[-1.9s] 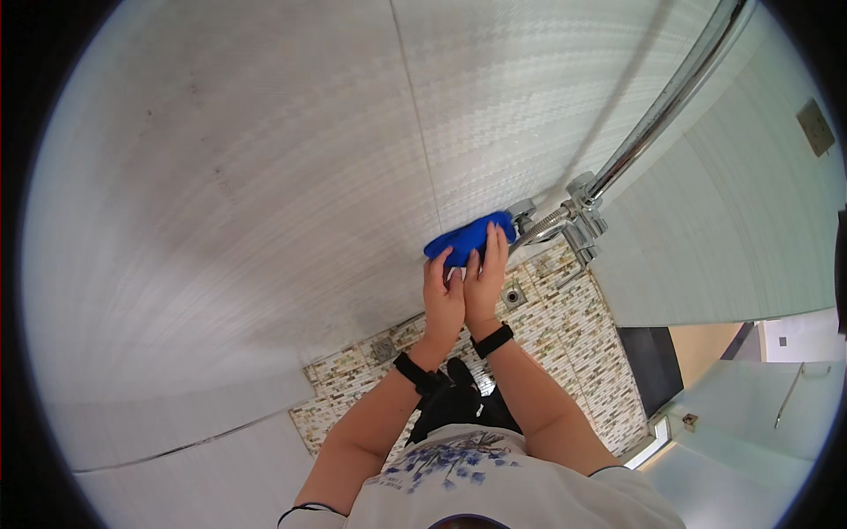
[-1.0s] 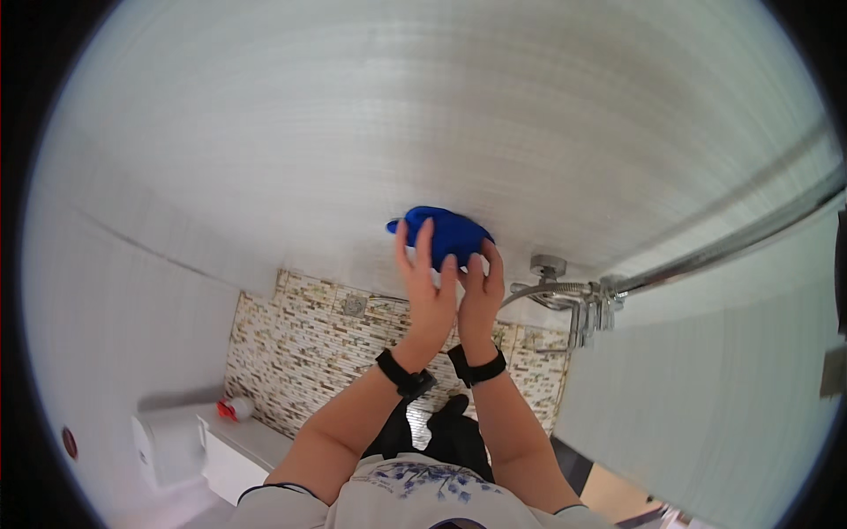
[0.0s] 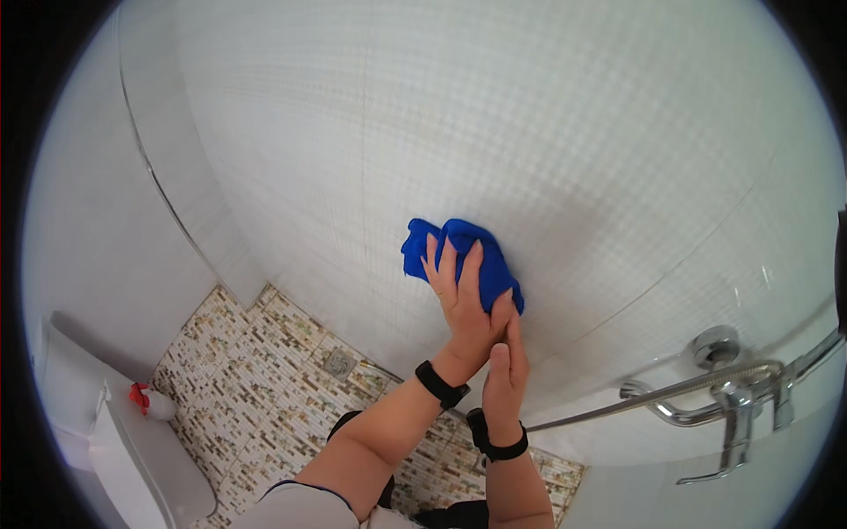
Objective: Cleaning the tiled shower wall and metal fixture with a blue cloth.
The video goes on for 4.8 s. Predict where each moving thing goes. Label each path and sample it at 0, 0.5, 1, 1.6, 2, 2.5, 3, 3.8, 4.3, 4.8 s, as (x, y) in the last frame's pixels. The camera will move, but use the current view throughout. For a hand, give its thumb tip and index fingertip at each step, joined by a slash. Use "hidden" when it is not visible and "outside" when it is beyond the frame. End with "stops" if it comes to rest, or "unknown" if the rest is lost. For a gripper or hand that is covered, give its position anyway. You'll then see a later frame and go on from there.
blue cleaning cloth: (466, 261) (438, 298) (434, 143) (412, 259) (390, 128) (384, 275) (461, 191) (596, 264) (590, 325) (639, 305)
flexible metal shower hose: (596, 413) (596, 413) (596, 413) (596, 413) (596, 413) (596, 413) (596, 413) (596, 413) (596, 413) (585, 388)
left hand: (512, 286)/(482, 245) (475, 307)/(451, 279) (504, 170)/(474, 124) (453, 274)/(426, 247) (449, 142)/(411, 95) (417, 282)/(379, 258) (504, 234)/(498, 195) (594, 314)/(635, 299) (576, 361)/(619, 358) (612, 349)/(656, 350)
right hand: (501, 343)/(510, 307) (472, 356)/(485, 325) (500, 352)/(500, 324) (503, 356)/(500, 337) (502, 356)/(498, 340) (500, 367)/(495, 356) (514, 374)/(508, 363) (523, 376)/(517, 366) (534, 395)/(530, 385) (556, 403)/(570, 393)

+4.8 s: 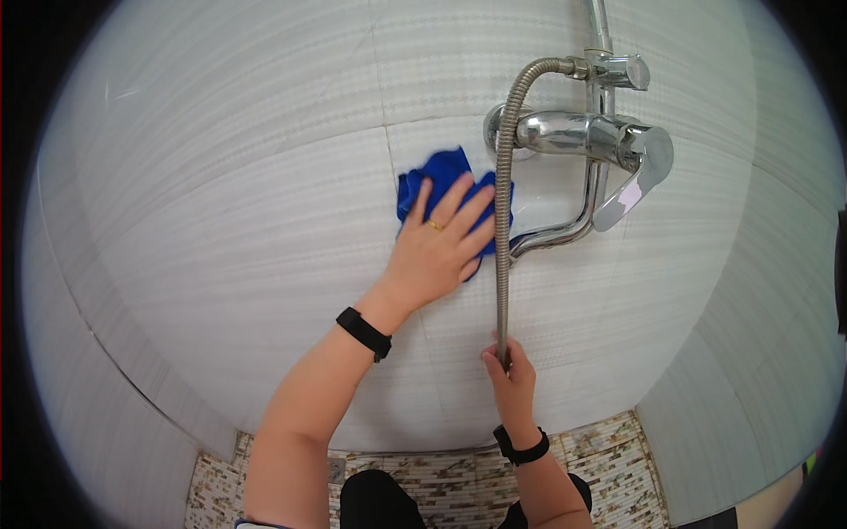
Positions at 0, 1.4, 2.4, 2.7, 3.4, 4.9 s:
blue cleaning cloth: (453, 198) (521, 297) (564, 243) (563, 230) (538, 298) (497, 308)
flexible metal shower hose: (503, 317) (513, 336) (533, 339) (537, 340) (510, 343) (516, 324)
left hand: (477, 256)/(502, 216) (527, 325)/(549, 311) (576, 276)/(587, 235) (581, 260)/(587, 216) (543, 325)/(569, 304) (509, 341)/(532, 316)
right hand: (495, 355)/(502, 338) (504, 397)/(506, 379) (535, 411)/(535, 391) (537, 408)/(539, 388) (528, 399)/(516, 389) (504, 392)/(511, 374)

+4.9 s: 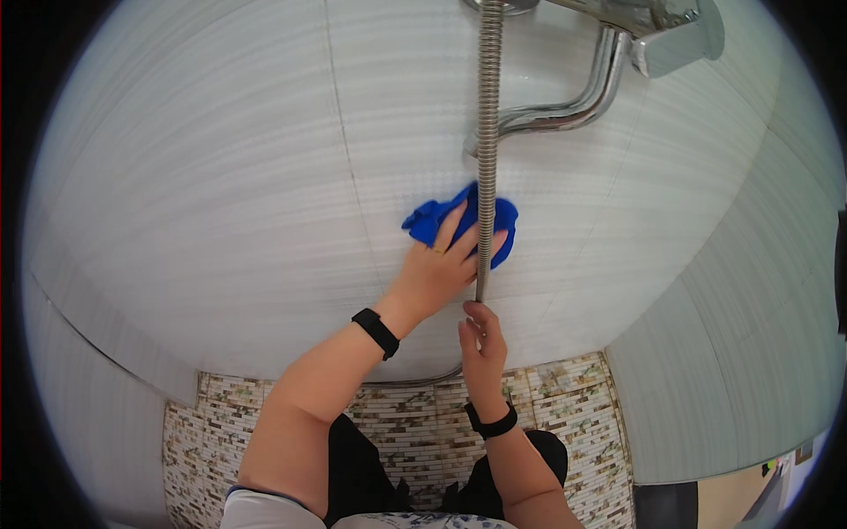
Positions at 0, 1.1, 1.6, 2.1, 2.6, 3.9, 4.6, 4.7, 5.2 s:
blue cleaning cloth: (462, 224) (376, 221) (365, 266) (310, 211) (318, 279) (244, 250) (198, 218) (206, 232) (291, 338)
left hand: (475, 265)/(504, 237) (397, 269)/(421, 230) (377, 295)/(399, 273) (366, 227)/(339, 192) (365, 286)/(336, 262) (283, 242)/(239, 229) (226, 197)/(183, 191) (233, 212)/(191, 205) (300, 325)/(271, 331)
right hand: (467, 326)/(475, 304) (423, 299)/(429, 270) (404, 309)/(406, 287) (384, 272)/(385, 244) (387, 268)/(387, 247) (363, 287)/(357, 269) (364, 286)/(360, 269) (367, 288)/(361, 269) (397, 340)/(392, 326)

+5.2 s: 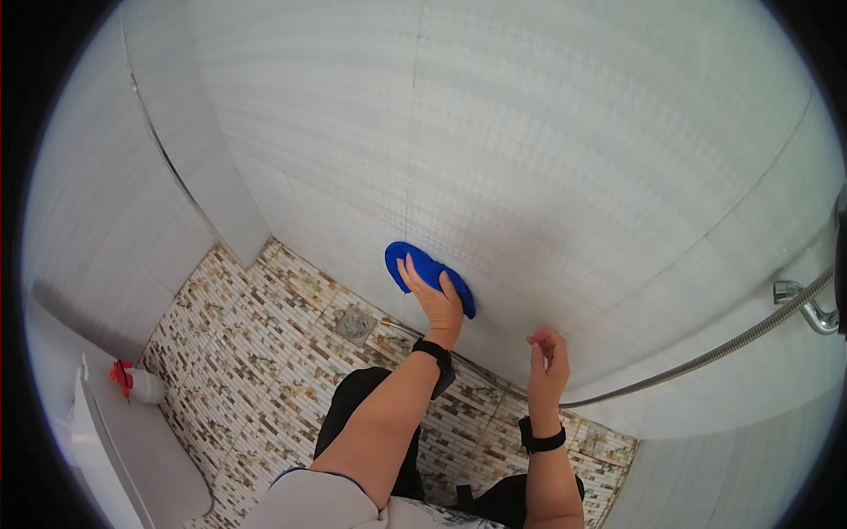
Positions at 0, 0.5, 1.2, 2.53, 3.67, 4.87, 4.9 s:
blue cleaning cloth: (430, 275) (451, 250) (463, 295) (513, 313) (605, 307) (719, 324) (719, 326)
flexible metal shower hose: (688, 366) (688, 366) (688, 366) (688, 366) (688, 366) (678, 335) (678, 335)
left hand: (448, 269)/(411, 254) (464, 238)/(422, 222) (480, 292)/(441, 277) (502, 328)/(538, 340) (598, 337)/(630, 337) (700, 353)/(732, 358) (700, 355)/(731, 360)
right hand: (544, 346)/(548, 330) (548, 359)/(556, 343) (543, 366)/(550, 351) (565, 376)/(573, 362) (617, 398)/(615, 384) (569, 415)/(569, 409) (570, 415)/(569, 409)

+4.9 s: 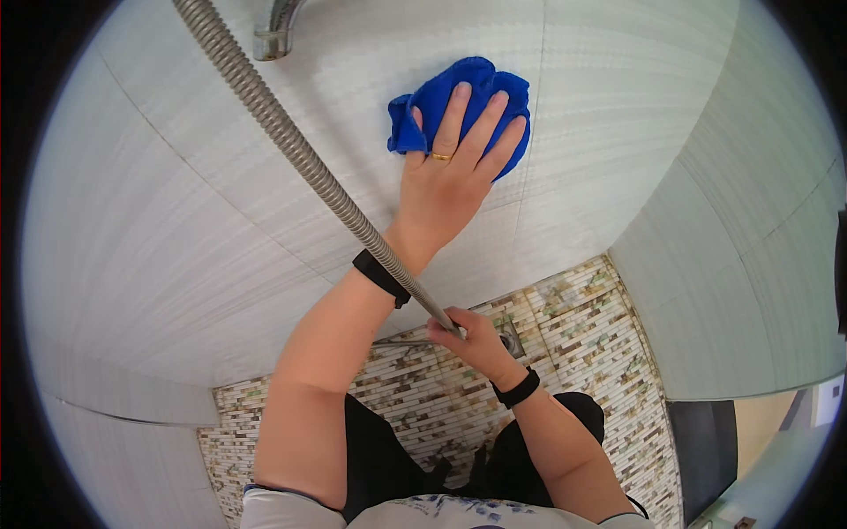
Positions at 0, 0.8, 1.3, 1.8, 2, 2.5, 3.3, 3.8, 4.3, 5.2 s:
blue cleaning cloth: (463, 116) (435, 286) (435, 258) (489, 278) (444, 295) (346, 275) (378, 311) (305, 292) (360, 331) (313, 328)
flexible metal shower hose: (344, 208) (367, 250) (390, 229) (390, 238) (410, 234) (411, 224) (432, 206) (413, 217) (387, 247) (376, 281)
left hand: (485, 162)/(523, 126) (428, 318)/(448, 296) (434, 289)/(462, 272) (489, 306)/(507, 284) (455, 314)/(470, 296) (349, 299)/(378, 279) (401, 301)/(363, 306) (308, 277)/(281, 296) (360, 324)/(339, 336) (319, 317)/(298, 329)
right hand: (436, 334)/(439, 326) (439, 337)/(444, 330) (460, 315)/(469, 310) (459, 321)/(464, 316) (460, 314)/(463, 310) (449, 300)/(454, 298) (454, 303)/(461, 319) (426, 317)/(428, 315) (411, 333)/(411, 325) (404, 336)/(405, 330)

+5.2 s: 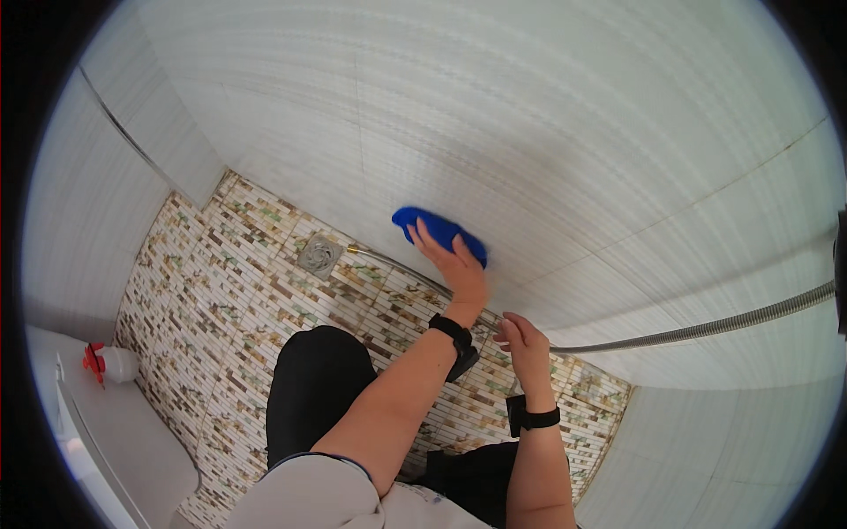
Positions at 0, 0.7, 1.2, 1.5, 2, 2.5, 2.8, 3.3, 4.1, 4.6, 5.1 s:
blue cleaning cloth: (441, 234) (415, 180) (424, 247) (396, 163) (411, 235) (520, 313) (481, 288) (416, 262) (533, 267) (485, 293) (584, 313)
flexible metal shower hose: (675, 336) (672, 336) (669, 335) (657, 338) (652, 350) (663, 345) (660, 340) (670, 341) (641, 298) (620, 298) (624, 289)
left hand: (460, 233)/(422, 218) (439, 180)/(395, 160) (410, 233)/(397, 238) (400, 161)/(370, 144) (408, 222)/(380, 218) (495, 295)/(503, 305) (488, 274)/(476, 270) (406, 250)/(402, 255) (563, 298)/(548, 259) (465, 307)/(498, 312) (565, 330)/(596, 339)
right hand: (511, 323)/(508, 314) (496, 323)/(495, 314) (490, 325)/(489, 316) (486, 324)/(487, 314) (492, 331)/(495, 321) (530, 347)/(531, 335) (517, 334)/(517, 324) (529, 341)/(531, 330) (553, 357)/(579, 334) (562, 360)/(570, 347) (555, 383)/(560, 373)

